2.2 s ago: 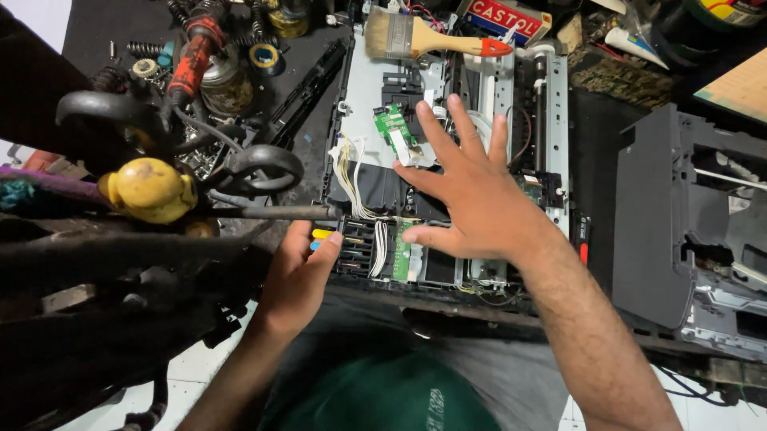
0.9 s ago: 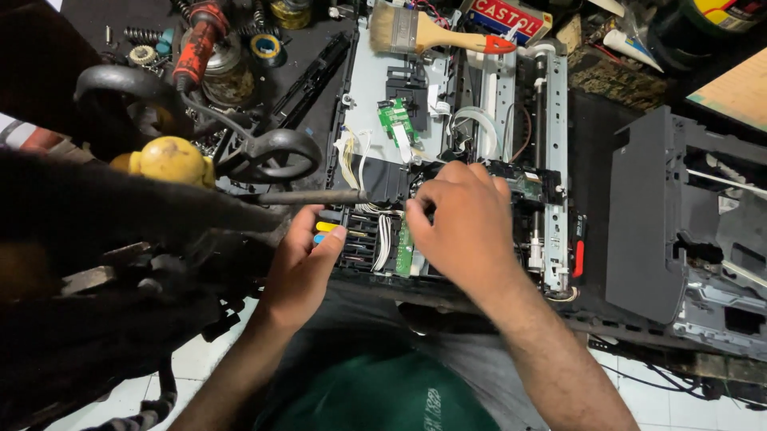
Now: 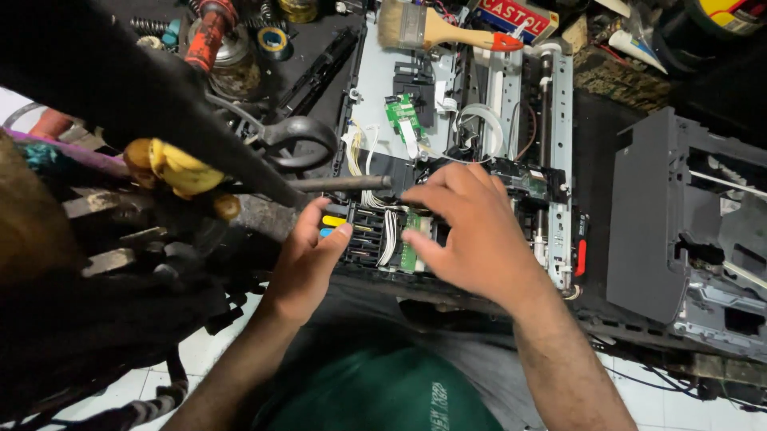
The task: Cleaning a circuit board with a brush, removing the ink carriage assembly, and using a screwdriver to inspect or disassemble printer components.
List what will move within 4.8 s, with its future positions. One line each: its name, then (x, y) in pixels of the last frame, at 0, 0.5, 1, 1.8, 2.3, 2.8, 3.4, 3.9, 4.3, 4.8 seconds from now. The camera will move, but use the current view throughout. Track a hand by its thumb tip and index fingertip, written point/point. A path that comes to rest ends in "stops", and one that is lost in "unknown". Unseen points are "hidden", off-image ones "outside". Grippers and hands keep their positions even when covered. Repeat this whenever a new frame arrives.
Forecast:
left hand: (356, 225)/(340, 200) (355, 225)/(340, 201) (355, 226)/(338, 202) (352, 231)/(334, 205) (352, 234)/(335, 207) (349, 238)/(343, 216) (344, 233)/(334, 209) (353, 241)/(342, 224) (355, 243)/(345, 230) (356, 261)/(333, 207)
right hand: (409, 238)/(405, 206) (409, 241)/(406, 212) (407, 208)/(419, 216) (412, 200)/(424, 214) (414, 197)/(419, 218) (446, 186)/(445, 205) (445, 192)/(444, 194) (450, 198)/(440, 193) (455, 204)/(440, 210) (461, 199)/(449, 200)

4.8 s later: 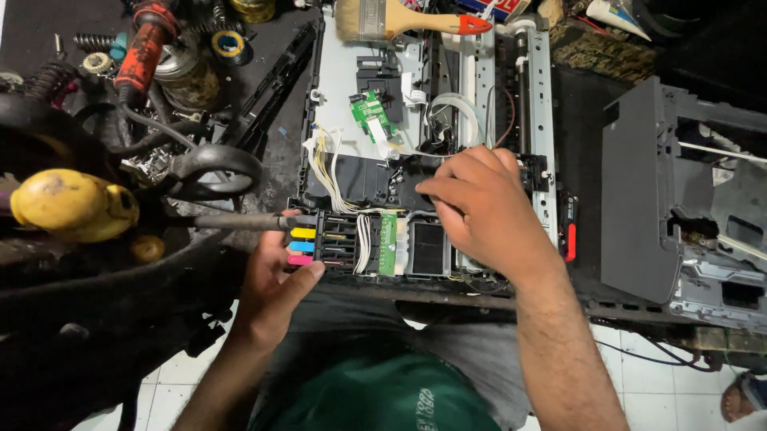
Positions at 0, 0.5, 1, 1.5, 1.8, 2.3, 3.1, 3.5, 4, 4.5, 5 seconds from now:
ink carriage assembly with colored tabs: (354, 243) (354, 243) (354, 243) (354, 243) (354, 243) (354, 241) (343, 241) (343, 240) (345, 243) (360, 244) (384, 241)
left hand: (328, 271)/(306, 213) (312, 265)/(292, 280) (316, 264)/(299, 232) (311, 266)/(294, 275) (313, 267)/(300, 283) (316, 256)/(280, 280) (306, 259)/(303, 216) (300, 256)/(312, 217) (306, 253)/(309, 219) (268, 230)/(294, 217) (294, 281)/(289, 242)
right hand: (435, 196)/(423, 198) (429, 190)/(421, 191) (459, 179)/(438, 178) (447, 227)/(440, 208) (427, 220)/(427, 221) (434, 219)/(442, 227) (435, 214)/(446, 223) (393, 279)/(399, 206) (370, 284)/(379, 215) (359, 287)/(383, 227) (385, 288)/(399, 215)

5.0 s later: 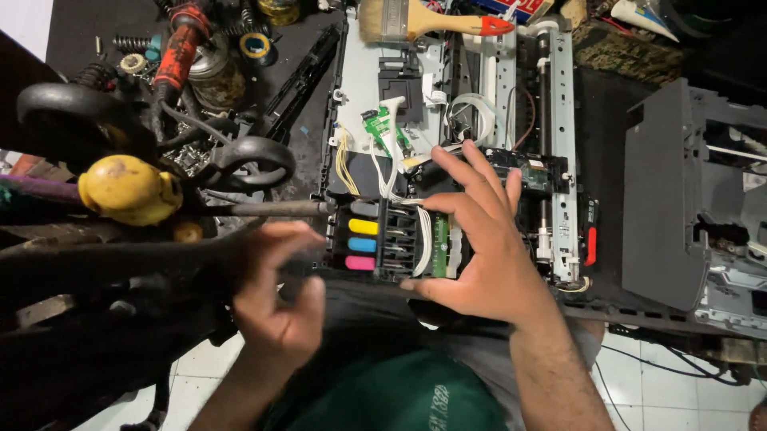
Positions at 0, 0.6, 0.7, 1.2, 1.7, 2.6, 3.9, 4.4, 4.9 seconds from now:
ink carriage assembly with colored tabs: (401, 241) (409, 256) (394, 245) (392, 218) (387, 225) (406, 222) (404, 220) (410, 222) (434, 223)
left hand: (314, 276)/(310, 239) (375, 271)/(404, 283) (373, 264)/(403, 277) (400, 279)/(346, 182) (419, 279)/(347, 165) (435, 259)/(357, 152) (379, 220)/(338, 258) (406, 238)/(377, 262) (441, 245)/(385, 287)
right hand: (402, 286)/(417, 215) (413, 286)/(432, 222) (412, 279)/(426, 214) (409, 269)/(447, 206) (411, 279)/(437, 217) (447, 282)/(461, 208) (511, 281)/(535, 238) (440, 285)/(459, 270) (470, 283)/(465, 268)

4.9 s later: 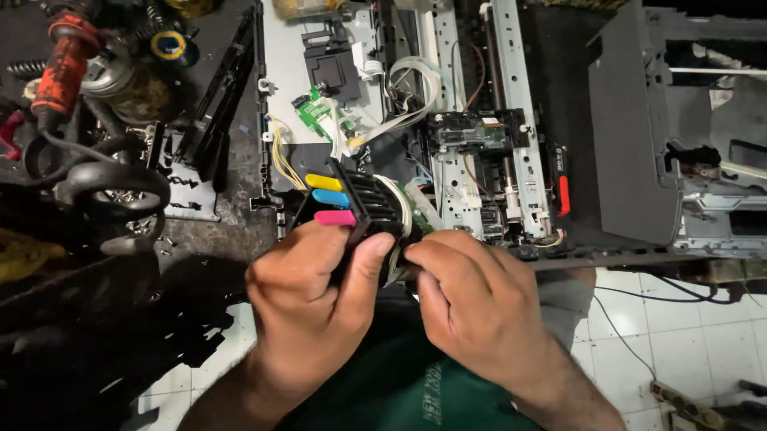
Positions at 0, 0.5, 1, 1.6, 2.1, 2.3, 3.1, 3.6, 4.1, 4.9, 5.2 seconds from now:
ink carriage assembly with colored tabs: (376, 208) (364, 220) (366, 245) (360, 249) (361, 241) (365, 237) (366, 234) (373, 236) (368, 215) (398, 245) (386, 257)
left hand: (378, 233)/(329, 287) (361, 269)/(340, 265) (344, 282)/(347, 293) (348, 289)/(350, 282) (375, 291)/(368, 285) (364, 301)/(375, 289) (368, 282)/(370, 278) (349, 269)/(353, 268) (360, 268)/(342, 257) (402, 303)/(402, 293) (326, 284)/(356, 258)
right hand: (424, 264)/(415, 250) (406, 269)/(422, 285) (452, 167)/(439, 172) (410, 188)/(386, 194) (396, 178)/(379, 190) (408, 173)/(386, 188) (369, 169)/(364, 186) (386, 158)/(382, 174) (404, 235)/(382, 154) (436, 252)/(474, 177) (432, 236)/(478, 175)

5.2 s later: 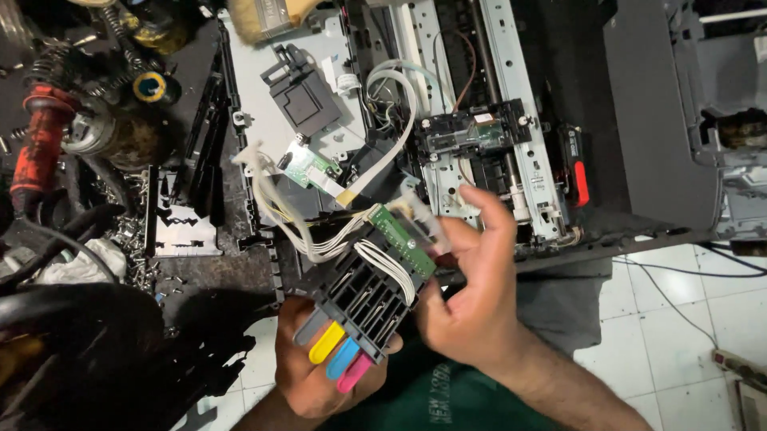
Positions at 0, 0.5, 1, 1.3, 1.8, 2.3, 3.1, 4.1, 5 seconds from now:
ink carriage assembly with colored tabs: (372, 287) (292, 294) (323, 287) (331, 260) (349, 253) (357, 256) (368, 256) (356, 265) (356, 265)
black and red folding multi-screwdriver: (576, 168) (576, 168) (576, 168) (576, 168) (576, 168) (576, 168) (572, 155) (630, 278) (722, 308)
right hand: (414, 267)/(452, 199) (418, 295)/(451, 181) (410, 321)/(423, 197) (397, 296)/(423, 214) (389, 292)/(420, 205) (457, 310)/(509, 184) (558, 156)/(567, 155) (697, 251)/(603, 210) outside/(735, 249)

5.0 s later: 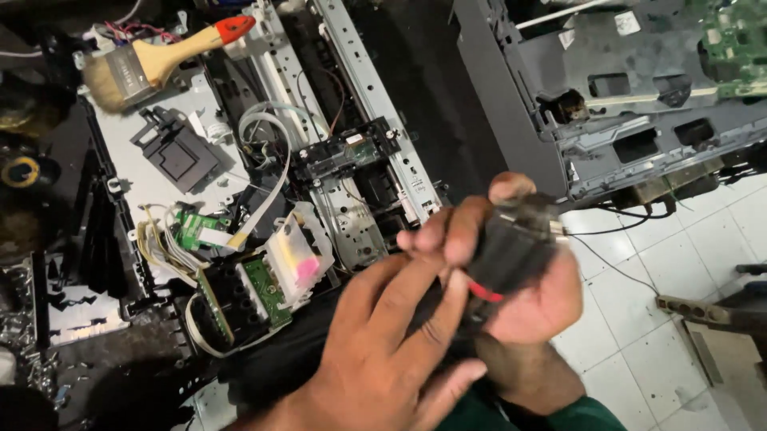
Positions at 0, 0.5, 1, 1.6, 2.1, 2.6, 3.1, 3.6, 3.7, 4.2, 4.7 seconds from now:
black and red folding multi-screwdriver: (508, 257) (525, 258) (522, 256) (520, 262) (530, 272) (525, 270) (513, 263) (493, 256) (486, 255) (479, 251) (471, 246)
left hand: (478, 361)/(455, 279) (495, 326)/(471, 278) (480, 314)/(466, 273) (493, 316)/(451, 278) (483, 301)/(451, 282) (483, 296)/(467, 291) (461, 271)/(452, 276) (456, 316)/(444, 296) (472, 323)/(458, 310) (406, 367)/(420, 348) (274, 329)/(261, 327)
right hand: (555, 249)/(494, 208) (616, 262)/(515, 229) (597, 262)/(505, 234) (607, 273)/(516, 238) (636, 319)/(517, 263) (621, 316)/(506, 265) (588, 310)/(485, 253) (561, 286)/(465, 239) (559, 282)/(461, 244) (434, 320)/(451, 308) (576, 258)/(510, 195)

